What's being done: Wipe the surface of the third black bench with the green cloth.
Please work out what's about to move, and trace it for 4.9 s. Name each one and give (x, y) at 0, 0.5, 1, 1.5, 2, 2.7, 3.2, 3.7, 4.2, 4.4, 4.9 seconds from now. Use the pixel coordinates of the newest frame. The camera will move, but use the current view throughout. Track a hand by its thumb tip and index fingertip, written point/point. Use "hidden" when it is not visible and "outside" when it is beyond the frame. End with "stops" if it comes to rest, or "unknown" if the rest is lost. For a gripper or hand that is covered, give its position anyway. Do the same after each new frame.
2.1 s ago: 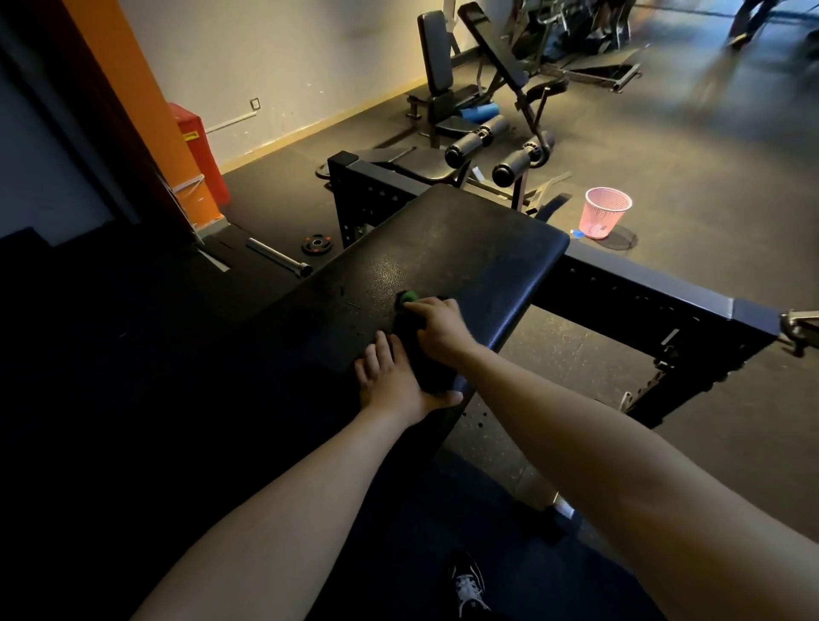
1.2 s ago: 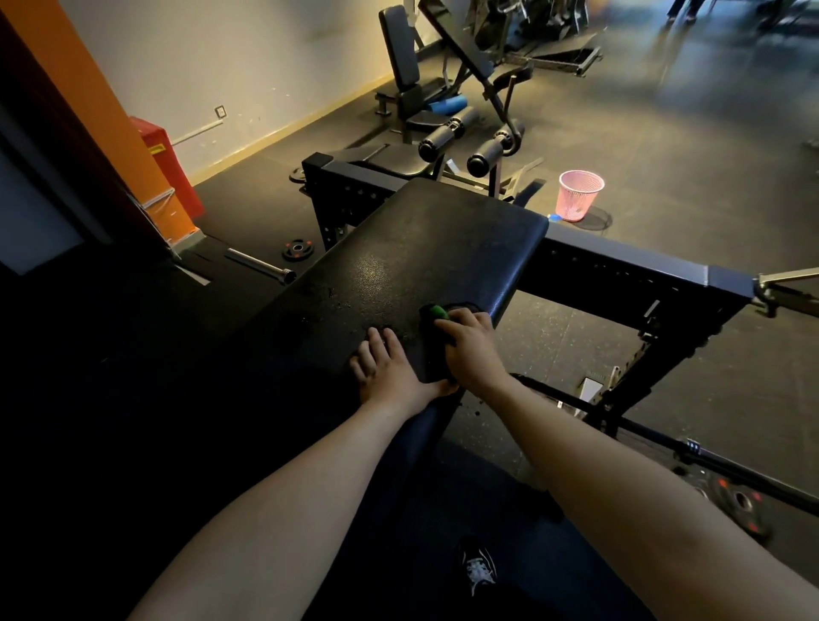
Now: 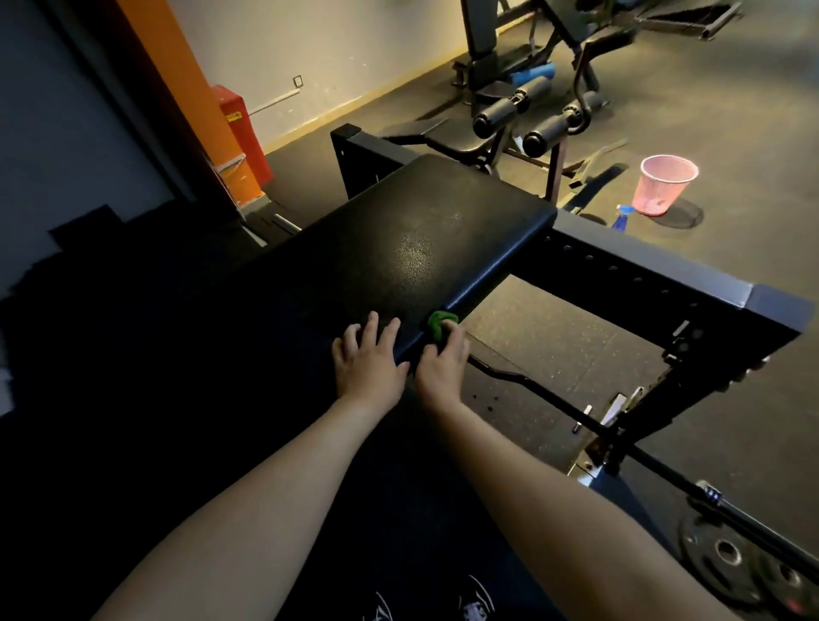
green cloth with black trim: (442, 323) (475, 285) (507, 250) (453, 310) (450, 306) (362, 319) (275, 270) (307, 257) (282, 248) (287, 255) (288, 256)
left hand: (406, 358)/(393, 312) (420, 349)/(400, 298) (426, 344)/(410, 288) (421, 347)/(408, 292) (387, 370)/(360, 314) (322, 368)/(330, 323) (252, 283)/(265, 257) (300, 267)/(313, 255) (268, 255)/(275, 240) (264, 262)/(282, 249) (263, 267)/(284, 245)
right hand: (430, 345)/(436, 319) (468, 301)/(469, 286) (497, 259)/(497, 251) (451, 316)/(452, 308) (435, 325)/(437, 310) (353, 336)/(358, 315) (310, 283)/(307, 268) (321, 271)/(326, 260) stops

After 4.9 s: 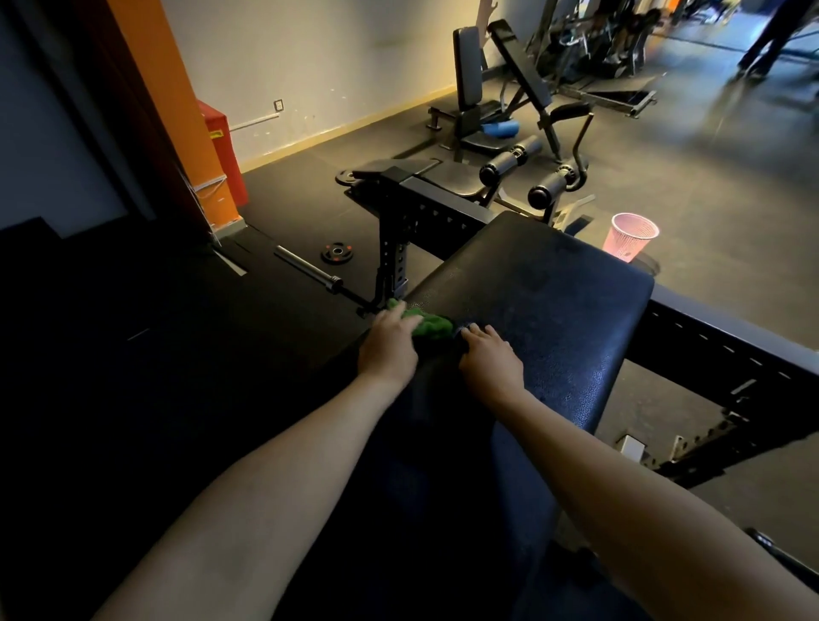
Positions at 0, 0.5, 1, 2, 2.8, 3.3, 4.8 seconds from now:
green cloth with black trim: (426, 323) (456, 342) (433, 330) (475, 354) (554, 405) (506, 364) (608, 418)
left hand: (398, 335)/(417, 309) (452, 354)/(465, 344) (428, 341)/(430, 332) (477, 368)/(477, 364) (555, 417)/(559, 412) (514, 382)/(506, 362) (610, 422)/(580, 408)
right hand: (470, 348)/(463, 326) (470, 352)/(462, 328) (471, 350)/(465, 324) (557, 368)/(544, 346) (577, 411)/(570, 373) (582, 407)/(571, 371) (629, 426)/(617, 395)

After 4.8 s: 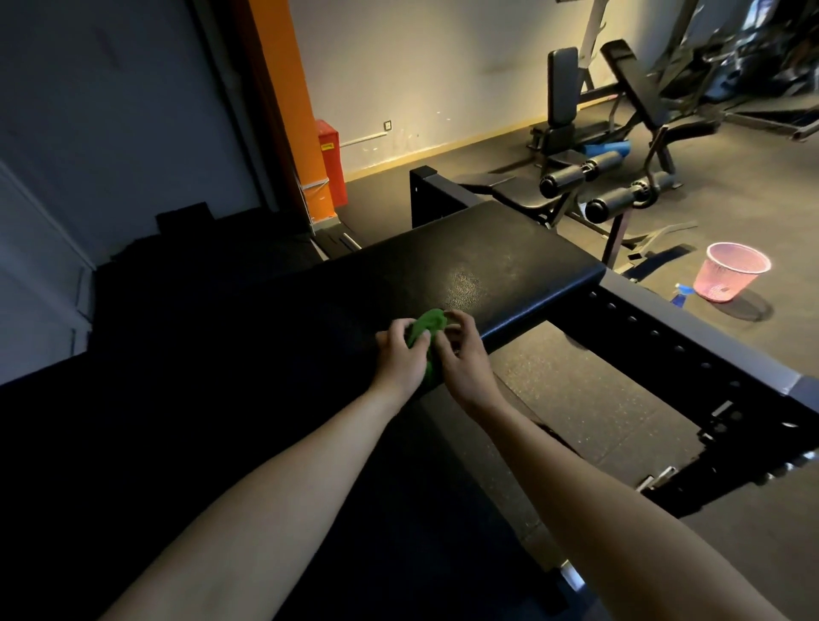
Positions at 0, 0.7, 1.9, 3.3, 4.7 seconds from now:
green cloth with black trim: (429, 329) (434, 324) (336, 294) (436, 328) (463, 351)
left hand: (425, 329)/(417, 322) (370, 353)/(353, 316) (332, 347)/(326, 297) (386, 383)/(375, 333) (385, 385)/(375, 341)
right hand: (435, 333)/(443, 314) (406, 343)/(442, 317) (335, 307)/(330, 286) (447, 340)/(455, 325) (455, 355)/(463, 349)

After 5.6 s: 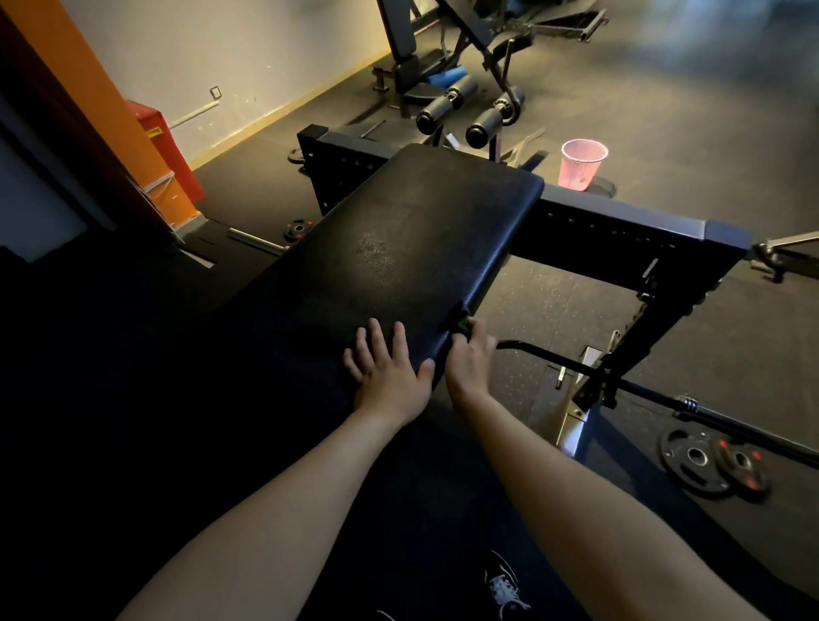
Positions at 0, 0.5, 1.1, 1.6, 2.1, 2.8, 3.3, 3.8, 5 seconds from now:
green cloth with black trim: (465, 324) (434, 307) (336, 332) (378, 328) (390, 326) (425, 337) (454, 367) (451, 341) (323, 319)
left hand: (429, 358)/(395, 320) (374, 369)/(357, 326) (338, 375)/(304, 334) (340, 372)/(304, 334) (341, 371)/(304, 335) (341, 370)/(301, 333) (409, 395)/(387, 353) (411, 394)/(386, 353) (289, 369)/(256, 334)
right hand: (459, 332)/(458, 321) (435, 317)/(442, 299) (339, 354)/(336, 331) (377, 337)/(381, 326) (397, 344)/(390, 322) (433, 362)/(424, 333) (447, 376)/(447, 363) (447, 355)/(450, 341) (320, 349)/(311, 317)

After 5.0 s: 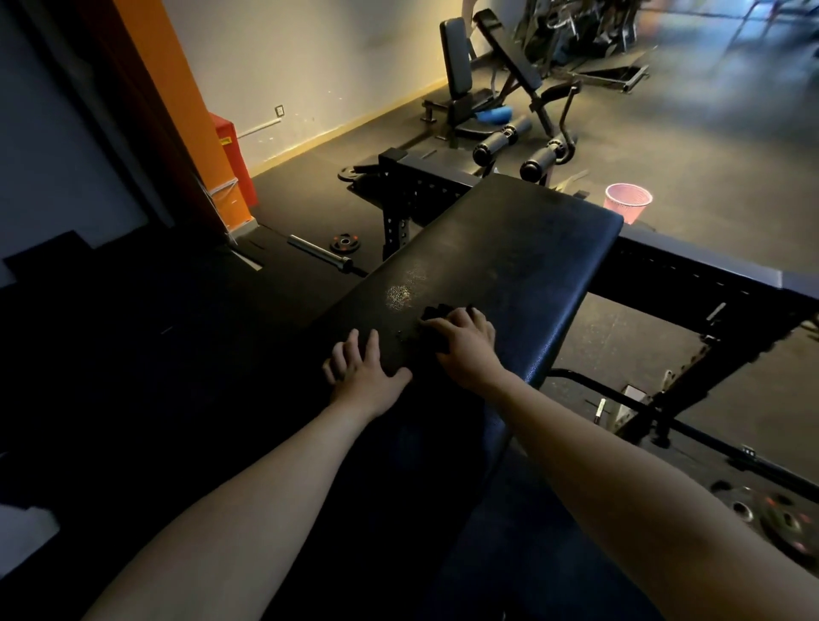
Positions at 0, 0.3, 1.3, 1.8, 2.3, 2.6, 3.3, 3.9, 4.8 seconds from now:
green cloth with black trim: (438, 323) (477, 318) (386, 332) (422, 282) (410, 264) (343, 304) (329, 297) (340, 297) (348, 301)
left hand: (407, 365)/(373, 330) (407, 366)/(371, 329) (392, 359)/(365, 319) (389, 336)/(347, 305) (389, 334)/(336, 304) (374, 333)/(337, 303) (387, 327)/(335, 298) (387, 328)/(328, 291) (386, 332)/(327, 293)
right hand: (434, 350)/(425, 320) (469, 332)/(467, 317) (391, 357)/(375, 332) (419, 301)/(410, 276) (418, 281)/(410, 259) (359, 322)/(337, 297) (335, 296)/(322, 288) (336, 296)/(324, 286) (357, 303)/(339, 299)

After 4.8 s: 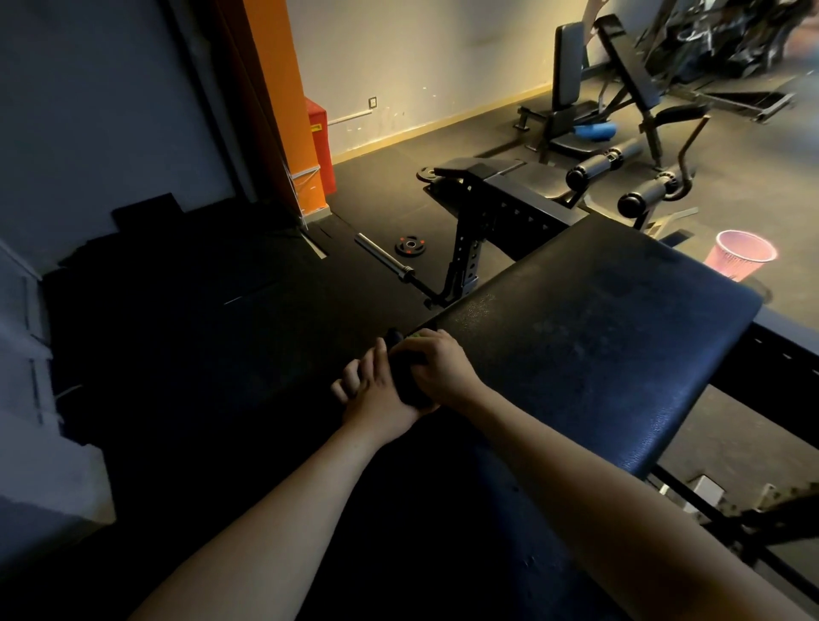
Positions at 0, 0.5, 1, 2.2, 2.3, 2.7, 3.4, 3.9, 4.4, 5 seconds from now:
green cloth with black trim: (403, 352) (475, 290) (388, 356) (398, 347) (406, 355) (478, 430) (545, 493) (523, 457) (534, 439) (614, 561)
left hand: (439, 400)/(382, 336) (439, 388)/(387, 341) (418, 400)/(372, 341) (385, 365)/(400, 336) (407, 371)/(404, 345) (478, 441)/(486, 421) (533, 500)/(550, 490) (517, 469)/(527, 443) (526, 450)/(535, 421) (619, 597)/(622, 578)
right hand: (413, 357)/(394, 347) (481, 303)/(474, 279) (403, 360)/(382, 345) (512, 424)/(513, 391) (508, 432)/(510, 399) (509, 435)/(505, 404) (600, 509)/(605, 468) (601, 516)/(601, 474) (652, 574)/(649, 492) (641, 551)/(644, 484)

